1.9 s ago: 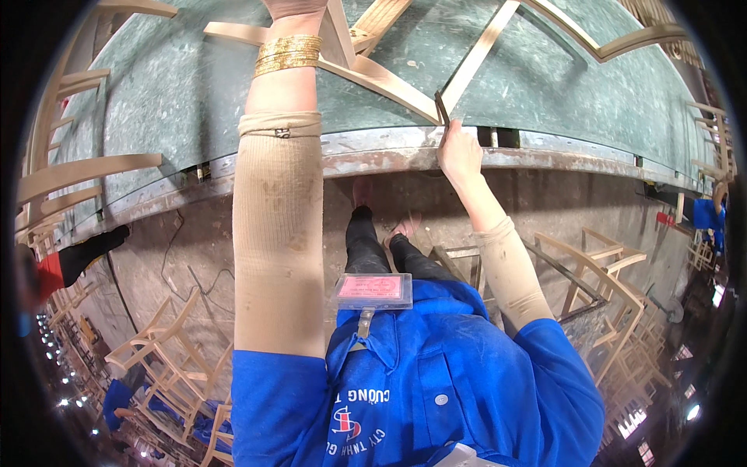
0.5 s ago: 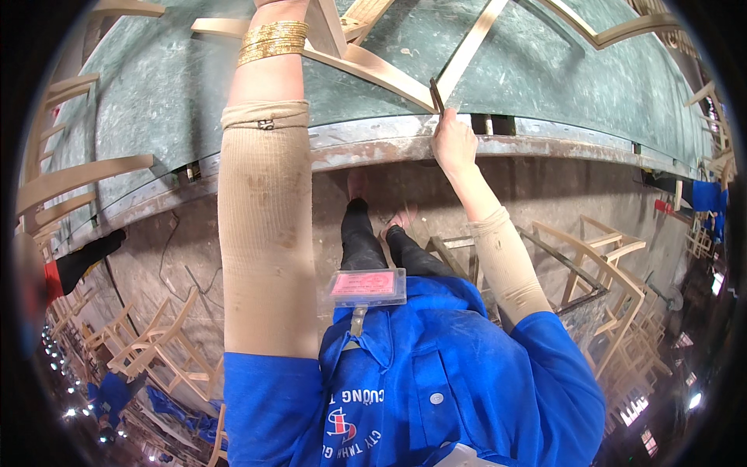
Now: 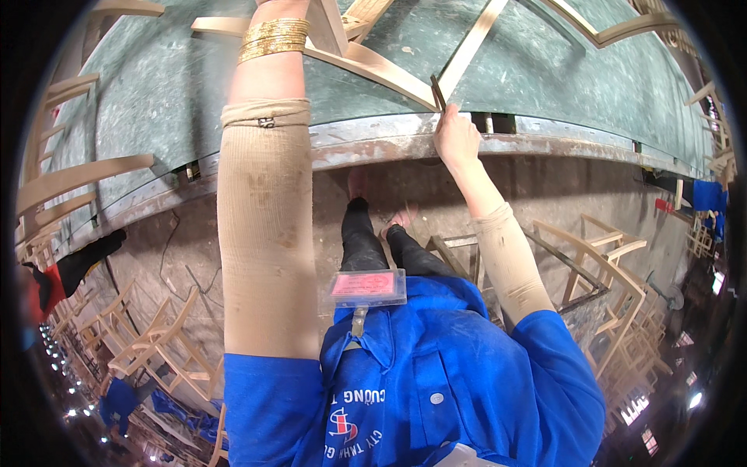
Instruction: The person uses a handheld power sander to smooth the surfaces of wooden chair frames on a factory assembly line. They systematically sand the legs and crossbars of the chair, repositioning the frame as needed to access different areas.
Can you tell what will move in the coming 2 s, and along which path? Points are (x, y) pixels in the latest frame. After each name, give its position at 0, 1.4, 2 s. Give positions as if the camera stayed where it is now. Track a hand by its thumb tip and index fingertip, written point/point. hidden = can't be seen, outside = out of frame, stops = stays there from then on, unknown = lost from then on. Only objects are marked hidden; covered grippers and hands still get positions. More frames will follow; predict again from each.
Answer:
wooden chair frame: (364, 19) (373, 20) (379, 25)

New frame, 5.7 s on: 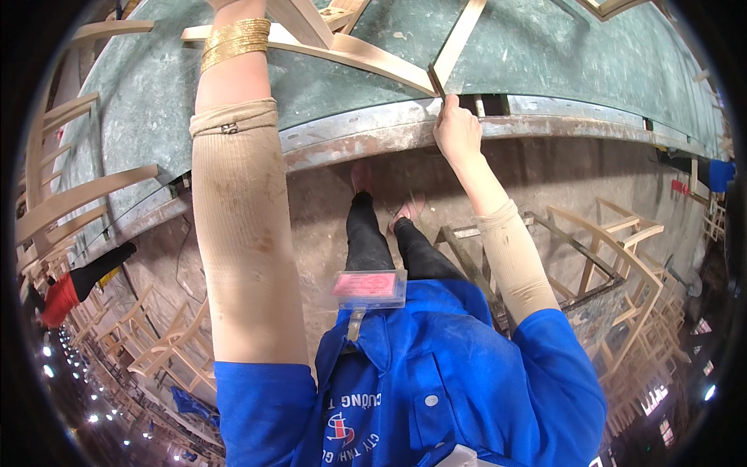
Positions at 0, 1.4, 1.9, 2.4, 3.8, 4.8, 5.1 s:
wooden chair frame: (341, 19) hidden (364, 23) (362, 19) (376, 13) outside outside
flat metal file: (439, 86) (438, 85) (437, 80) (443, 89) (444, 86) (484, 198) (491, 205)
right hand: (445, 111)/(448, 107) (447, 114)/(451, 110) (449, 110)/(451, 107) (451, 118)/(456, 113) (456, 115)/(458, 112) (487, 210)/(489, 215) (495, 222)/(494, 227)

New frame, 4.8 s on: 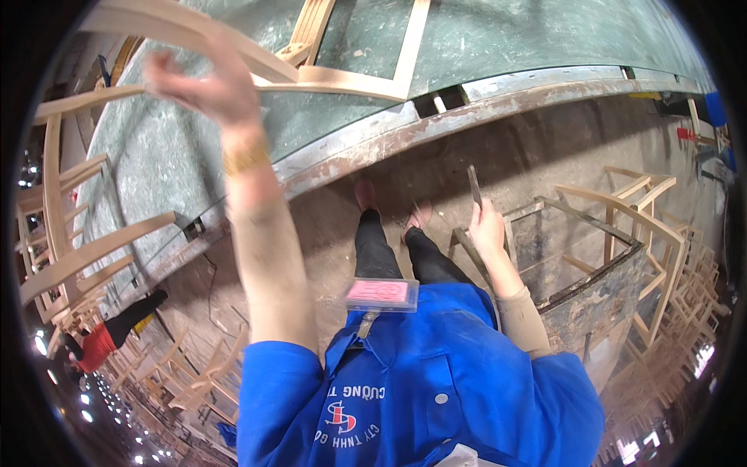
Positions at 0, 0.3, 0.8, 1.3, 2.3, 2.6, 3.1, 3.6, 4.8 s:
wooden chair frame: (308, 33) (308, 33) (308, 33) (308, 33) outside outside outside outside outside
flat metal file: (475, 189) (486, 195) (485, 188) (477, 190) (588, 334) (588, 334) hidden hidden hidden
power sander with yellow pad: hidden hidden hidden hidden (554, 377) (560, 371) (620, 369) (497, 90) (463, 33)
left hand: (230, 33)/(180, 42) (405, 112)/(380, 80) (422, 128)/(409, 91) (413, 122)/(407, 85) outside outside/(147, 21) unknown
right hand: (475, 201)/(478, 205) (487, 210)/(488, 215) (486, 203)/(490, 209) (477, 206)/(482, 210) (565, 371)/(563, 383) (566, 368)/(567, 368) (622, 374)/(634, 380) (510, 119)/(518, 58) (485, 60)/(445, 33)

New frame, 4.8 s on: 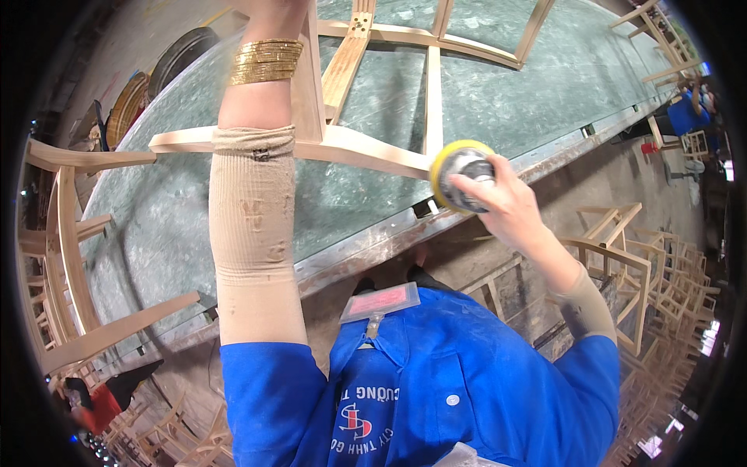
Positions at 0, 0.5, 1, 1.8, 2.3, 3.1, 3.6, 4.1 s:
wooden chair frame: (344, 70) (344, 66) (347, 62) (344, 60) (342, 63) (344, 61) (345, 52) (346, 48)
power sander with yellow pad: (465, 176) (486, 195) (447, 178) (468, 192) (466, 180) (437, 149) (418, 154) (508, 176)
right hand: (478, 194)/(454, 181) (493, 216)/(471, 203) (452, 211)/(421, 199) (481, 209)/(445, 192) (488, 193)/(446, 176) (472, 161)/(433, 112) (432, 187)/(393, 175) (508, 200)/(526, 152)

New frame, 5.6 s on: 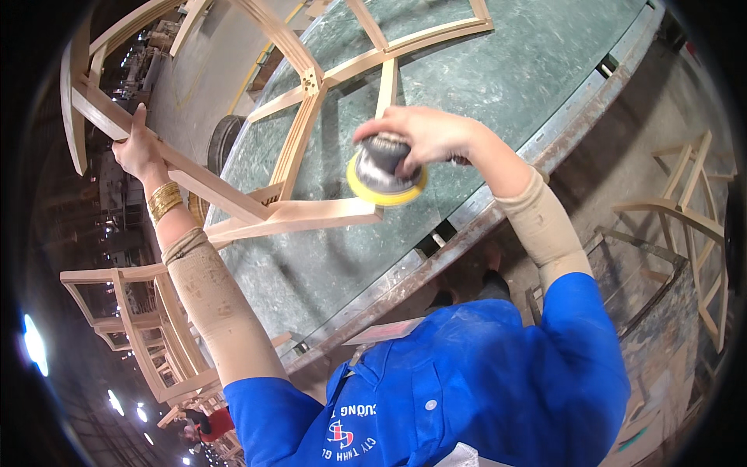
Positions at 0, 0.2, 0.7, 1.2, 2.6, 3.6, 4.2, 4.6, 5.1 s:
wooden chair frame: (296, 140) (295, 144) (296, 142) (291, 138) (333, 151) stops
power sander with yellow pad: (386, 166) (387, 162) (389, 158) (397, 151) (526, 297) (621, 403) (655, 384) (659, 337) (661, 332)
left hand: (146, 102)/(132, 126) (144, 111)/(130, 136) (145, 103)/(131, 127) (140, 93)/(128, 116) (279, 259)/(253, 261) (404, 242)/(424, 220) (411, 246)/(419, 218) (420, 246)/(425, 219) (380, 261)/(350, 242)
right hand: (406, 177)/(358, 141) (409, 170)/(352, 141) (412, 166)/(375, 127) (403, 173)/(410, 119) (519, 307)/(557, 289) (612, 408)/(640, 413) (653, 386)/(671, 388) (663, 335)/(680, 333) (663, 330)/(684, 336)

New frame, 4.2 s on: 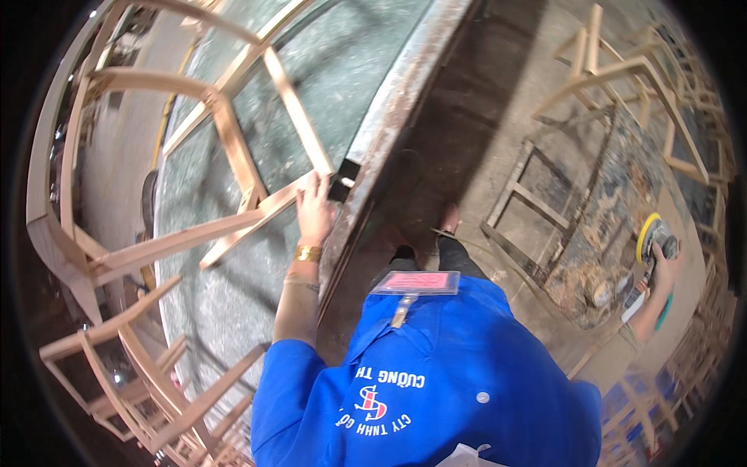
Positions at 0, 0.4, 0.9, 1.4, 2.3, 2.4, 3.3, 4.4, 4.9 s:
wooden chair frame: (233, 146) (233, 146) (233, 146) (235, 153) (228, 138) (229, 149) (227, 125) (234, 122) (221, 123)
power sander with yellow pad: (657, 239) (634, 196) (632, 190) (632, 163) (444, 108) (354, 134) stops
left hand: (330, 204)/(324, 172) (335, 200)/(328, 168) (303, 227)/(268, 217) (228, 205)/(200, 215) (190, 156)/(164, 173) (202, 170)/(183, 180) (208, 141)/(185, 157) (212, 142)/(186, 158) (200, 135)/(176, 153)
right hand: (655, 240)/(677, 235) (636, 191)/(654, 183) (633, 186)/(660, 182) (629, 165)/(656, 157) (460, 116)/(442, 62) (371, 144)/(347, 97) (360, 144)/(343, 92) (363, 142)/(345, 97) (361, 153)/(347, 106)

